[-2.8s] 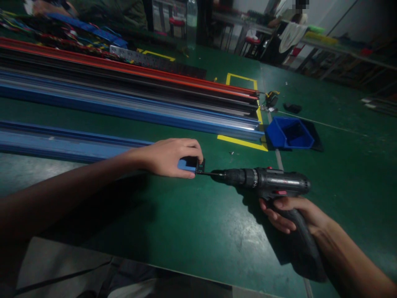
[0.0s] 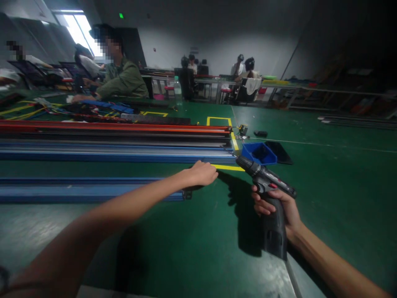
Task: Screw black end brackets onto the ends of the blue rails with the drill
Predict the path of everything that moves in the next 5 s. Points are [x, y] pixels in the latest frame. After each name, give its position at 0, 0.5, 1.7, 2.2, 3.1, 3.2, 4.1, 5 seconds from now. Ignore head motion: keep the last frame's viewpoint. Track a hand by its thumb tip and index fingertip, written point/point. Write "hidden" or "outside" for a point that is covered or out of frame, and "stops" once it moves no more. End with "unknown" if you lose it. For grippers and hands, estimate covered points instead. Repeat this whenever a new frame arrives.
black cordless drill: [268, 180] [261, 181] [256, 191] [255, 191] [256, 188] [256, 188] [258, 179] [250, 182]
small metal screw: hidden hidden [189, 173] [189, 174] [191, 173] [191, 171] [191, 174] [188, 184]
left hand: [219, 174]/[210, 179] [205, 173]/[202, 176] [189, 176]/[189, 176] [190, 176]/[189, 178] [187, 176]/[188, 159] [185, 172]/[187, 159] [187, 202]/[189, 183] [188, 204]/[186, 185]
right hand: [268, 194]/[258, 189] [262, 199]/[251, 196] [259, 211]/[247, 212] [259, 212]/[245, 211] [261, 209]/[246, 209] [261, 209]/[247, 208] [262, 198]/[250, 197] [255, 200]/[245, 201]

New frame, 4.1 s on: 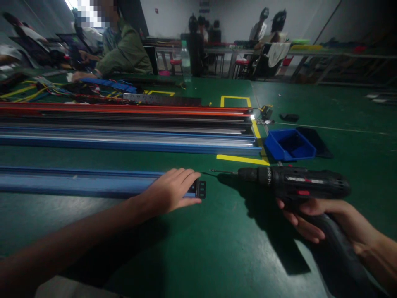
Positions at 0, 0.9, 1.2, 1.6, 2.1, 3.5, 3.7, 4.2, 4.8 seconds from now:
black cordless drill: [295, 181] [282, 184] [282, 184] [281, 186] [278, 186] stops
small metal screw: [204, 169] [200, 181] [201, 181] [200, 182] [199, 182] hidden hidden hidden hidden
right hand: [299, 207]/[281, 204] [290, 210]/[274, 208] [290, 210]/[272, 209] [288, 212]/[271, 209] [286, 212]/[269, 210] [283, 208]/[272, 213] stops

